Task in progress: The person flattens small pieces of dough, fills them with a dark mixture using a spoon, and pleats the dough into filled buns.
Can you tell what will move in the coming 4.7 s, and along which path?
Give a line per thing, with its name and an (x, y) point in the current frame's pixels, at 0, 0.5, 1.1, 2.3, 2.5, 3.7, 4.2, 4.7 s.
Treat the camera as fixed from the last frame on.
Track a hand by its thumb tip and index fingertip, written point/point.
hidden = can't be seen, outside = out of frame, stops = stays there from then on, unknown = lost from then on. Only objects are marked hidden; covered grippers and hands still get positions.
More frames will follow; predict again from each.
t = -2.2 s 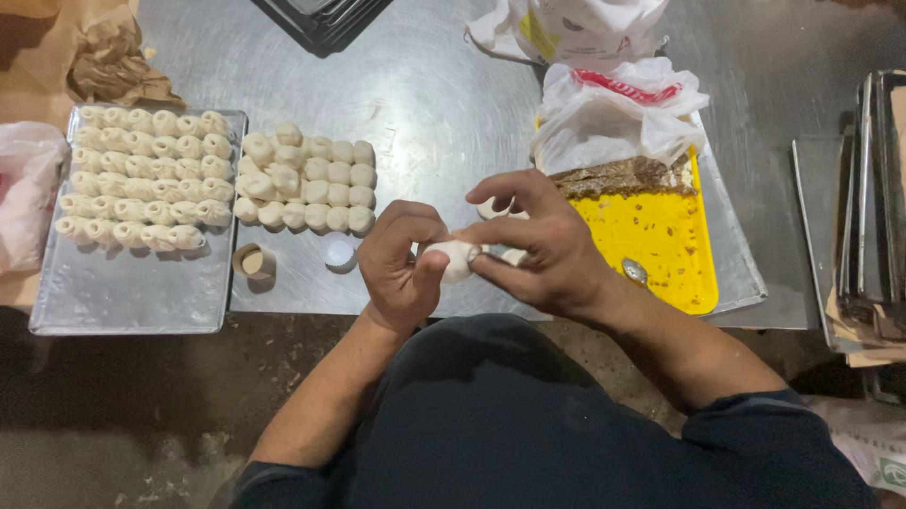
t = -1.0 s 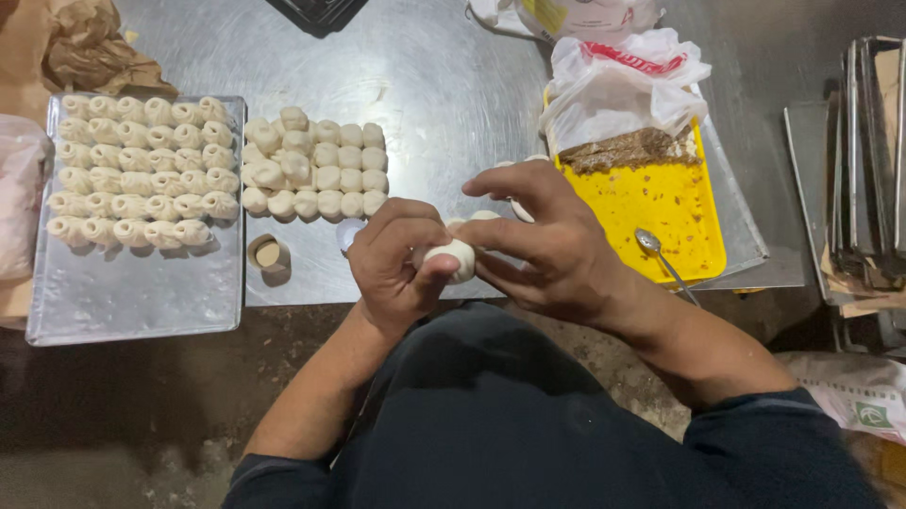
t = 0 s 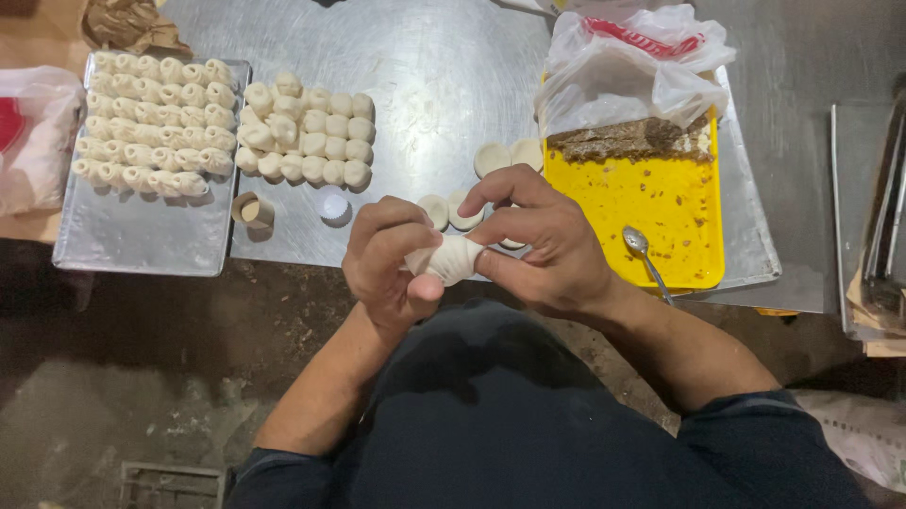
pleated white dough bun: (447, 259) (377, 251) (165, 177) (350, 211) (353, 213) (341, 203) (264, 220) (203, 210)
stack of white paper liners: (333, 206) (333, 206) hidden (349, 217) (358, 221) (325, 222) stops
left hand: (444, 290)/(433, 230) (409, 243)/(397, 229) (229, 213)/(228, 168) (357, 186)/(402, 197) (364, 187)/(398, 201) (341, 185)/(346, 166) (298, 198)/(327, 196) (228, 207)/(259, 200)
right hand: (478, 260)/(468, 246) (432, 258)/(422, 226) (285, 209)/(273, 185) (371, 219)/(373, 210) (375, 220)/(379, 212) (370, 212)/(359, 204) (293, 229)/(272, 216) (238, 234)/(229, 201)

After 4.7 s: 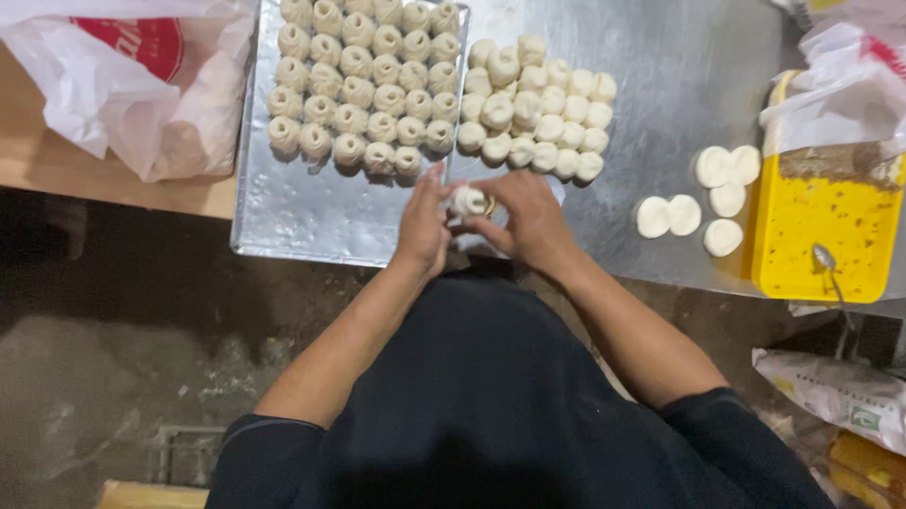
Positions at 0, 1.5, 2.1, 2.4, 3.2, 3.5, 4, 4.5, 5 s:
pleated white dough bun: (467, 202) (459, 184) stops
round piece of white dough: (684, 215) (691, 235) (838, 313) (815, 322) (791, 269) (749, 263) (729, 247) (715, 235) (687, 242)
metal spoon: (832, 279) (832, 279) (832, 279) (832, 279) (782, 294) (787, 241) (770, 205) (756, 200) (736, 217)
left hand: (432, 176)/(450, 166) (515, 265)/(514, 244) (712, 280)/(715, 270) (696, 295)/(702, 287) (667, 259)/(668, 229) (648, 251)/(638, 229) (629, 243)/(618, 217) (616, 235)/(606, 207) (595, 240)/(590, 215)
right hand: (471, 224)/(473, 185) (631, 228)/(637, 224) (722, 294)/(725, 270) (712, 302)/(714, 285) (773, 306)/(773, 306) (771, 263)/(774, 244) (757, 227)/(762, 210) (739, 226)/(747, 211) (729, 236)/(728, 219)

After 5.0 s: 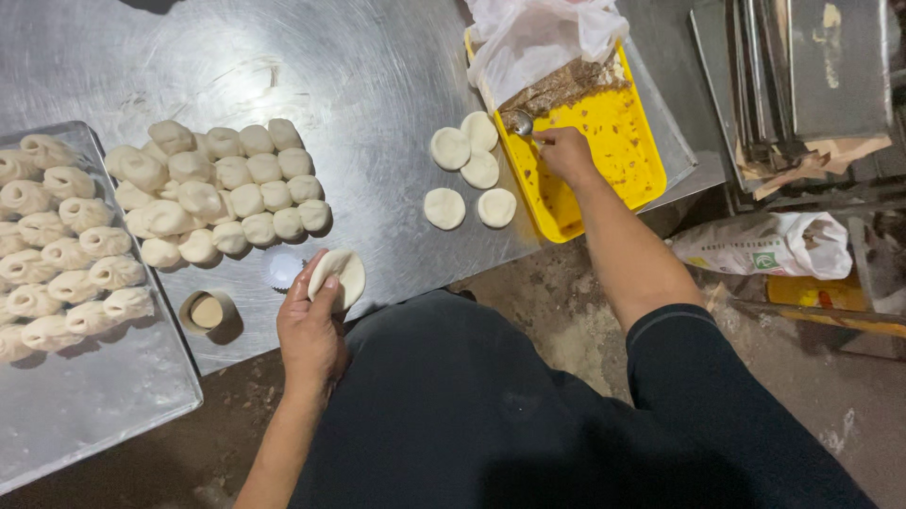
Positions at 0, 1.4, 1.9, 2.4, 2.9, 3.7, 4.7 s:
round piece of white dough: (337, 277) (550, 137) (538, 154) (467, 191) (475, 198) (546, 185) (519, 252)
metal spoon: (532, 133) (663, 130) (661, 136) (575, 146) (586, 197) (631, 184) (636, 181)
left hand: (333, 279)/(328, 251) (566, 139)/(552, 123) (548, 147)/(533, 133) (466, 190)/(459, 173) (467, 194)/(470, 177) (531, 175)/(544, 164) (520, 260)/(522, 216)
right hand: (542, 151)/(534, 135) (614, 177)/(602, 148) (635, 172)/(620, 150) (576, 165)/(559, 160) (586, 216)/(569, 203) (628, 211)/(627, 189) (551, 270)/(547, 232)

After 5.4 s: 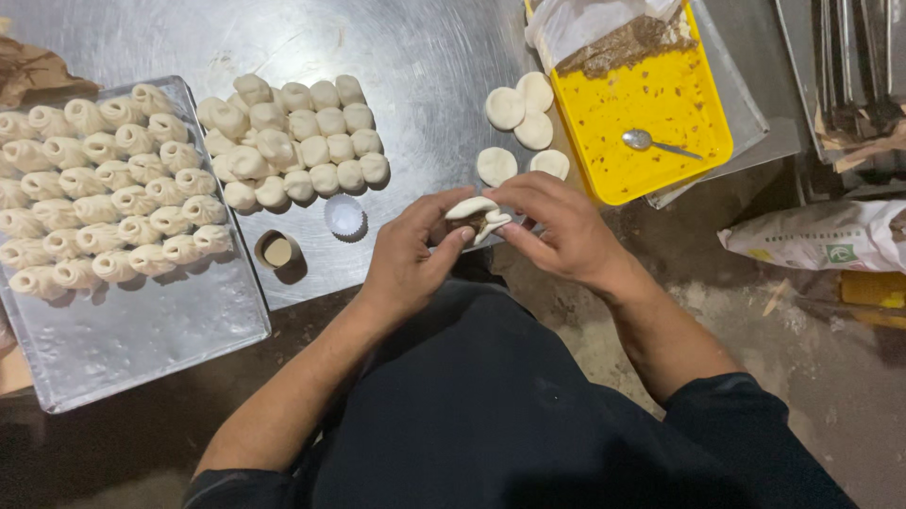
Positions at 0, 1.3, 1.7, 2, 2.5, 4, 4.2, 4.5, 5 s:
round piece of white dough: (474, 219) (565, 165) (571, 153) (555, 162) (503, 172) (473, 192) (496, 187) (524, 176) (547, 190)
left hand: (467, 233)/(467, 191) (563, 171)/(548, 109) (552, 166)/(565, 102) (527, 171)/(550, 101) (491, 175)/(484, 114) (453, 167)/(453, 174) (477, 155)/(476, 167) (513, 155)/(510, 151) (540, 161)/(520, 161)
right hand: (505, 230)/(490, 196) (595, 168)/(595, 151) (576, 162)/(571, 136) (561, 169)/(564, 143) (516, 182)/(506, 144) (490, 192)/(487, 161) (510, 191)/(503, 169) (542, 172)/(532, 144) (562, 183)/(555, 160)

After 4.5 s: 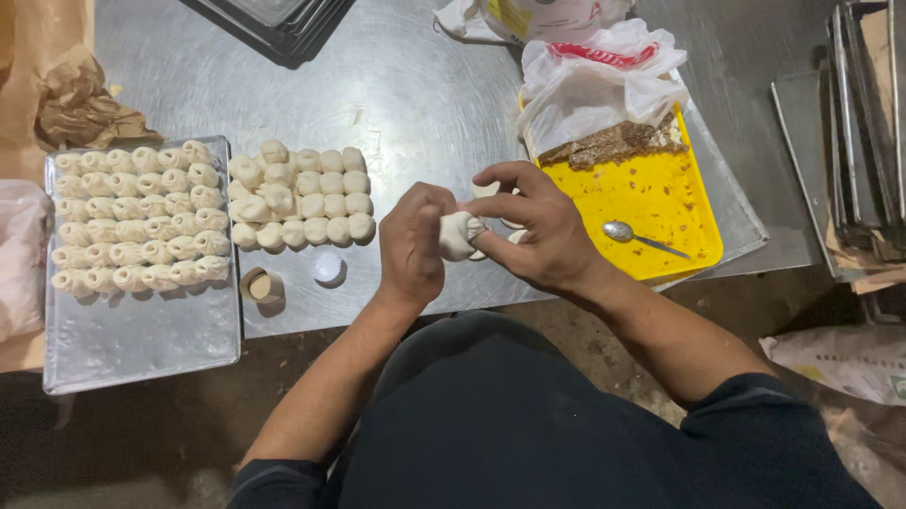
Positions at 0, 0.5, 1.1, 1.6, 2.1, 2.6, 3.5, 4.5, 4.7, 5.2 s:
round piece of white dough: (459, 235) (467, 245) (424, 239) (384, 250) (347, 257) (348, 251) (439, 230) (364, 252) (325, 256) (340, 281)
left hand: (437, 213)/(452, 213) (449, 218)/(451, 221) (441, 258)/(412, 210) (378, 228)/(369, 225) (354, 279)/(335, 233) (317, 295)/(330, 230) (412, 253)/(425, 206) (341, 304)/(345, 222) (297, 282)/(314, 234) (318, 255)/(329, 249)
right hand: (479, 234)/(469, 209) (485, 243)/(475, 221) (452, 244)/(445, 228) (404, 255)/(399, 237) (373, 266)/(367, 253) (386, 254)/(369, 232) (466, 233)/(454, 214) (394, 253)/(391, 239) (357, 255)/(347, 226) (358, 279)/(342, 264)

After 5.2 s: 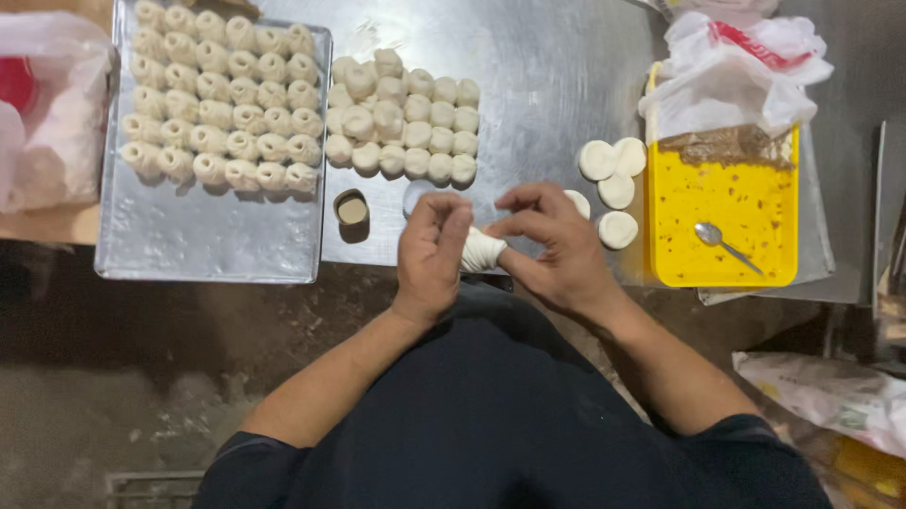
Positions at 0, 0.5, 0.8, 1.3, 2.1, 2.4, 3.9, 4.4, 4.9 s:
round piece of white dough: (480, 250) (423, 204) (417, 205) (517, 239) (582, 199) (558, 217) (252, 233) (193, 192) (187, 206)
stack of white paper liners: (418, 198) (418, 198) (418, 198) (503, 240) (527, 187) (538, 164) stops
left hand: (465, 217)/(467, 210) (344, 277)/(349, 266) (338, 275)/(348, 265) (488, 204)/(518, 216) (582, 162)/(578, 137) (550, 179)/(534, 140) (270, 244)/(242, 229) (213, 200)/(181, 190) (201, 238)/(152, 222)
right hand: (501, 253)/(493, 234) (438, 200)/(439, 196) (424, 197)/(426, 192) (523, 237)/(526, 228) (585, 205)/(584, 199) (567, 216)/(558, 202) (327, 241)/(281, 198) (496, 304)/(499, 276) (599, 275)/(611, 262)

